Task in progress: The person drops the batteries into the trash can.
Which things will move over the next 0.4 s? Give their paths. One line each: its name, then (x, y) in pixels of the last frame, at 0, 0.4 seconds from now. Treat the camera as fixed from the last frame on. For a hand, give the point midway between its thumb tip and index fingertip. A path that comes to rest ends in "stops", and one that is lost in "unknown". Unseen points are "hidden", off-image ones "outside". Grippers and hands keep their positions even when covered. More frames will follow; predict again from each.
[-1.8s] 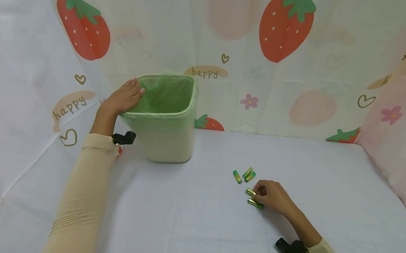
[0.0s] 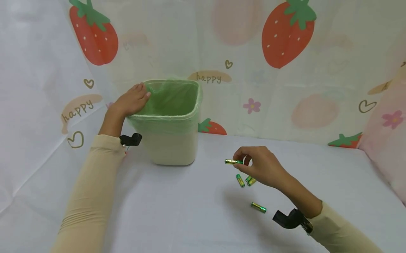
green and yellow battery: (233, 162) (227, 147)
right hand: (229, 163) (223, 149)

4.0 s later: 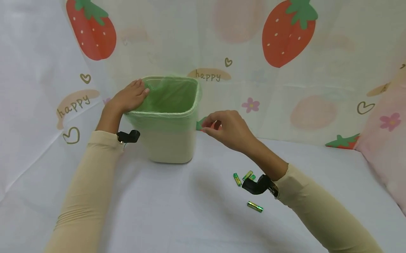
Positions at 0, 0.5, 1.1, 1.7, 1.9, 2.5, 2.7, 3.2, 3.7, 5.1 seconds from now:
right hand: (201, 130) (210, 145) (220, 164) (230, 180) (235, 185) (243, 190) (244, 190) (245, 196) (245, 199) (249, 203)

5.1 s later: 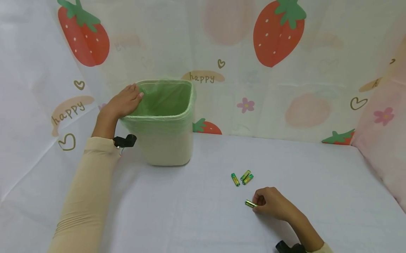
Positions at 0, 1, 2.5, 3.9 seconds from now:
green and yellow battery: (252, 205) (250, 196) (237, 166) (208, 122)
right hand: (248, 203) (245, 193) (234, 167) (207, 124)

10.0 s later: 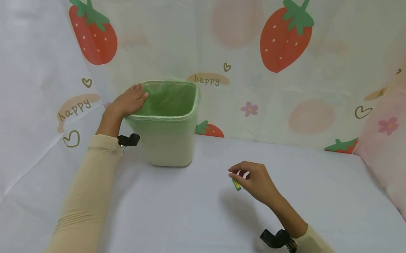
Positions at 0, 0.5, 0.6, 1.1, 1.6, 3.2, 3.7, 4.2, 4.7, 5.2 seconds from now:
right hand: (225, 171) (234, 173) (236, 173) (242, 172) (245, 174) (246, 181) (244, 185) (244, 186) (245, 185) (244, 181)

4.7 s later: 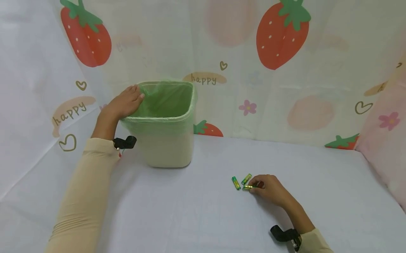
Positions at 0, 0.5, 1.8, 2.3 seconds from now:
green and yellow battery: (251, 187) (251, 182) (232, 149) hidden
right hand: (244, 184) (243, 180) (226, 149) unknown

